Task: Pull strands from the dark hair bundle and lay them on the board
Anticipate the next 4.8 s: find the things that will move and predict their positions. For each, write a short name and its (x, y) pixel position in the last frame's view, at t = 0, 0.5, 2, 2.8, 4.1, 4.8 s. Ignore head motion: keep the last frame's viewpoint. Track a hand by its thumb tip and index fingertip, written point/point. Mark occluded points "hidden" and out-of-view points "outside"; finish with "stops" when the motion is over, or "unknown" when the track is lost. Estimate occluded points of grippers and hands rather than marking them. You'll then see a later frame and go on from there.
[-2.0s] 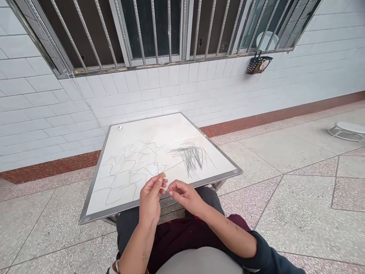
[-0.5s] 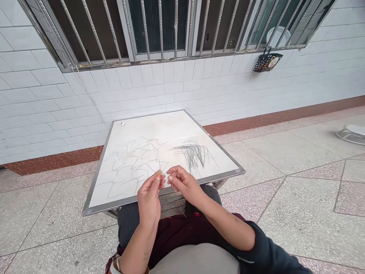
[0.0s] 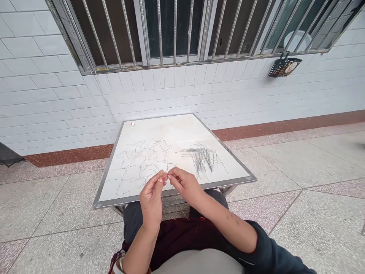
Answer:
thin metal wire strand: (169, 178) (172, 200) (143, 188) (133, 192) (134, 197) (136, 197)
left hand: (162, 179)/(162, 173) (158, 184)/(159, 177) (140, 187)/(133, 179) (127, 190)/(121, 183) (125, 190)/(120, 183) (128, 190)/(125, 184)
right hand: (170, 177)/(168, 180) (162, 177)/(163, 183) (145, 189)/(144, 191) (136, 194)/(134, 192) (139, 199)/(137, 200) (140, 198)/(137, 201)

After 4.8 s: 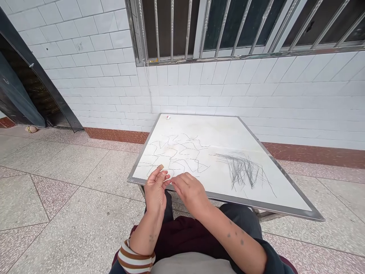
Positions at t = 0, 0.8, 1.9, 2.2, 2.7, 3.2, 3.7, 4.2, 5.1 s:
thin metal wire strand: (171, 181) (171, 182) (182, 181) (185, 178) (194, 178) (190, 169) (197, 169) (196, 172) (195, 177)
left hand: (165, 172)/(162, 167) (169, 174)/(167, 169) (180, 176)/(174, 168) (184, 176)/(178, 168) (198, 184)/(183, 165) (178, 171)/(175, 166) (189, 177)/(185, 165) (188, 176)/(183, 165) (183, 174)/(182, 169)
right hand: (175, 183)/(171, 185) (176, 185)/(171, 187) (191, 184)/(195, 165) (190, 183)/(186, 180) (195, 176)/(192, 175) (201, 176)/(196, 171) (208, 173)/(201, 168) (205, 180)/(200, 174) (208, 180)/(198, 180)

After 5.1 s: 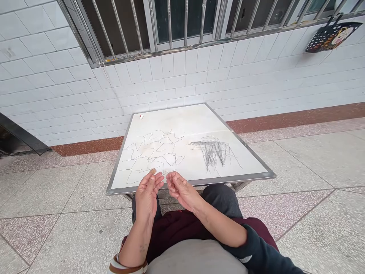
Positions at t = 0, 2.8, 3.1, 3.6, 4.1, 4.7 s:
thin metal wire strand: (165, 177) (178, 130) stops
right hand: (175, 177)/(168, 178) (216, 153)/(214, 153) (206, 156)/(206, 157) (208, 159)/(208, 160) (214, 158)/(213, 159) (214, 148)/(214, 147)

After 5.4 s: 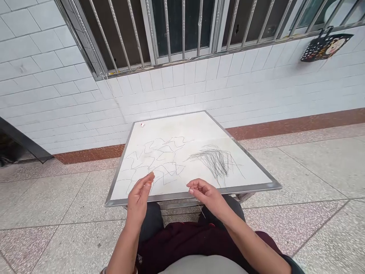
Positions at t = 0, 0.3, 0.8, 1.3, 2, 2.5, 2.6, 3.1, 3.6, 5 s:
thin metal wire strand: (190, 190) (186, 205) (176, 196) (178, 213) (170, 210) (170, 209) (170, 209) (162, 208) (163, 204) (172, 195)
left hand: (150, 181)/(152, 174) (153, 192)/(156, 186) (145, 197)/(149, 190) (163, 197)/(161, 189) (160, 196)/(152, 184) (159, 196)/(152, 183) (159, 196)/(151, 183) (152, 192)/(144, 182) (157, 195)/(151, 183) (158, 197)/(158, 191)
right hand: (190, 189)/(188, 187) (181, 199)/(178, 196) (172, 194)/(171, 195) (167, 199)/(167, 202) (164, 204)/(164, 206) (163, 202)/(164, 205) (163, 202)/(164, 205) (161, 207)/(162, 210) (166, 202)/(165, 208) (183, 192)/(182, 196)

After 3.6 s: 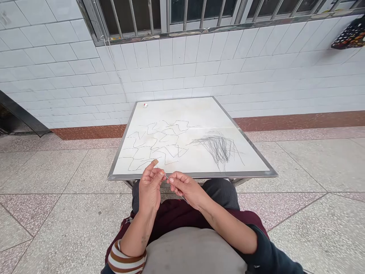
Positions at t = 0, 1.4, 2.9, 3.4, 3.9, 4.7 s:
thin metal wire strand: (168, 180) (177, 172) (177, 176) (172, 173) (171, 180) (173, 182)
left hand: (162, 172)/(156, 161) (163, 173)/(163, 168) (173, 177)/(169, 168) (164, 171)/(162, 165) (163, 172)/(163, 165) (168, 175)/(168, 168)
right hand: (171, 178)/(169, 183) (188, 170)/(186, 174) (185, 172)/(182, 174) (181, 177)/(178, 172) (175, 185)/(173, 183) (177, 184)/(171, 185)

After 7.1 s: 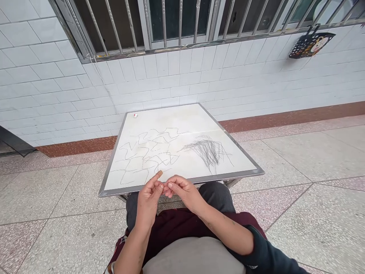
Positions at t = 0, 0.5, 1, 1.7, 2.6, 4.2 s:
thin metal wire strand: (165, 185) (166, 184) (169, 184) (160, 179) (162, 183) (159, 129)
left hand: (162, 183)/(160, 172) (164, 183)/(159, 170) (168, 186)/(162, 172) (158, 187)/(155, 176) (158, 189)/(156, 178) unknown
right hand: (169, 185)/(166, 186) (170, 183)/(167, 183) (172, 180)/(172, 179) (168, 177)/(163, 176) (171, 178)/(166, 180) (156, 122)/(157, 124)

